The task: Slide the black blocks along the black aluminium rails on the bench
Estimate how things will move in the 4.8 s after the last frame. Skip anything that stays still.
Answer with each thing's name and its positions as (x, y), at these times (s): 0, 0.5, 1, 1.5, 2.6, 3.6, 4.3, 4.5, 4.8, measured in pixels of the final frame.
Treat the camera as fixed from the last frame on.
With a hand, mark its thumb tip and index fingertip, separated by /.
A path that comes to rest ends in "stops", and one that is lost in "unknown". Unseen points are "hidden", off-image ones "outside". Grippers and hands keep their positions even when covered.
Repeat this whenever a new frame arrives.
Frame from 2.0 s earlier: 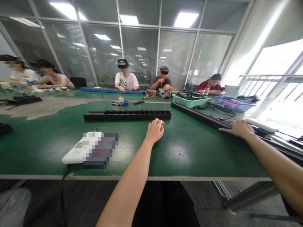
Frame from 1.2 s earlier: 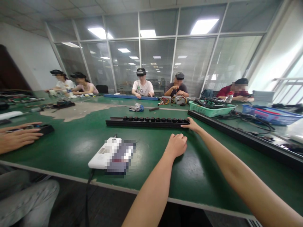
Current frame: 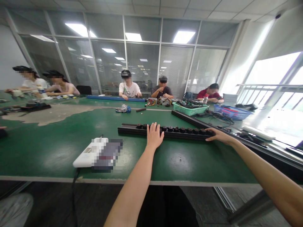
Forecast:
black aluminium rail with blocks: (163, 133) (157, 132) (152, 132) (156, 132) (157, 133) (158, 132) stops
black slider block: (203, 132) (197, 129) (194, 128) (197, 130) (198, 130) (199, 129) stops
left hand: (162, 132)/(160, 125) (157, 130)/(156, 125) (150, 127)/(149, 126) (151, 126)/(149, 124) (162, 130)/(160, 124) stops
right hand: (207, 139)/(205, 131) (194, 131)/(194, 129) (190, 127)/(190, 129) (200, 124)/(197, 129) (194, 129)/(194, 130) (195, 129)/(199, 130) stops

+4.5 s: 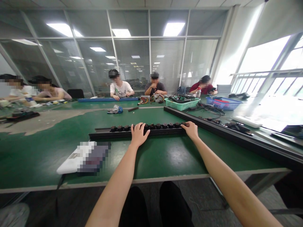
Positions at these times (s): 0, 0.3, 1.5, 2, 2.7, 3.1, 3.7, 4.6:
right hand: (182, 125)/(184, 125) (182, 125)/(184, 125) (184, 125)/(186, 124) (184, 125)/(187, 124) (185, 125)/(187, 124) (184, 124)/(187, 123) (185, 124)/(188, 124) (193, 123)/(195, 121)

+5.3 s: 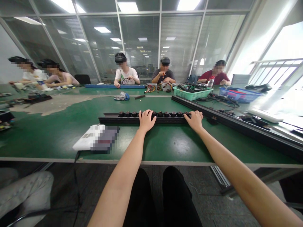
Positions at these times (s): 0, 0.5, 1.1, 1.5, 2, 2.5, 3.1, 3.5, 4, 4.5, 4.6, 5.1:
black slider block: (188, 115) (188, 115) (188, 115) (188, 115) (189, 115) (192, 115) (193, 115) (193, 114) (193, 114) stops

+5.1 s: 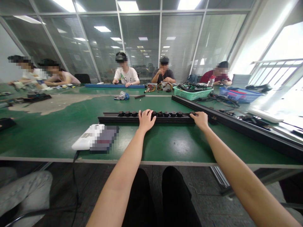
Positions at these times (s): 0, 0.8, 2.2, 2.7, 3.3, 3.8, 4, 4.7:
black slider block: (195, 114) (197, 115) (205, 115) (204, 119) stops
right hand: (190, 112)/(192, 118) (191, 112)/(194, 117) (202, 116)/(204, 117) (201, 119)/(205, 121) (201, 113)/(204, 112) (179, 116)/(178, 110) stops

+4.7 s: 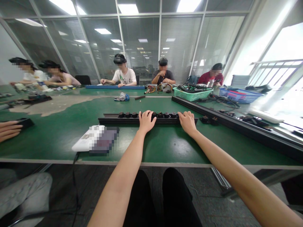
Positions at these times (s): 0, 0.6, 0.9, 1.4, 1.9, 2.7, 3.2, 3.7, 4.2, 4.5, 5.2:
black slider block: (182, 115) (184, 116) (184, 115) (185, 115) (185, 116) (187, 115) (187, 115) (188, 116) (189, 115) stops
right hand: (180, 117)/(178, 113) (182, 114)/(184, 113) (182, 114)/(184, 116) (183, 114)/(184, 117) (183, 114)/(184, 117) (185, 114)/(186, 117) (185, 114)/(186, 116) (185, 114)/(187, 116) (186, 114)/(188, 116) stops

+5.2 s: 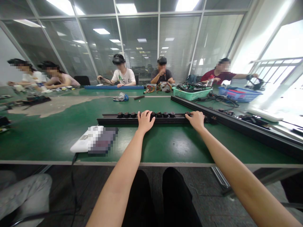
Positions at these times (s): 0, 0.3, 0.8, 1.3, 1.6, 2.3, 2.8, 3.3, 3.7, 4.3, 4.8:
black slider block: (190, 115) (191, 115) (191, 115) (192, 115) (194, 115) (195, 114) (197, 114) (198, 114) (200, 115) (204, 115) (204, 118)
right hand: (186, 113)/(189, 116) (187, 114)/(190, 115) (188, 114)/(190, 115) (188, 114)/(191, 115) (190, 114)/(193, 115) (192, 114)/(195, 115) (193, 115)/(196, 114) (195, 114)/(198, 114) (197, 115)/(199, 114) (201, 113)/(204, 113) (199, 118)/(203, 117)

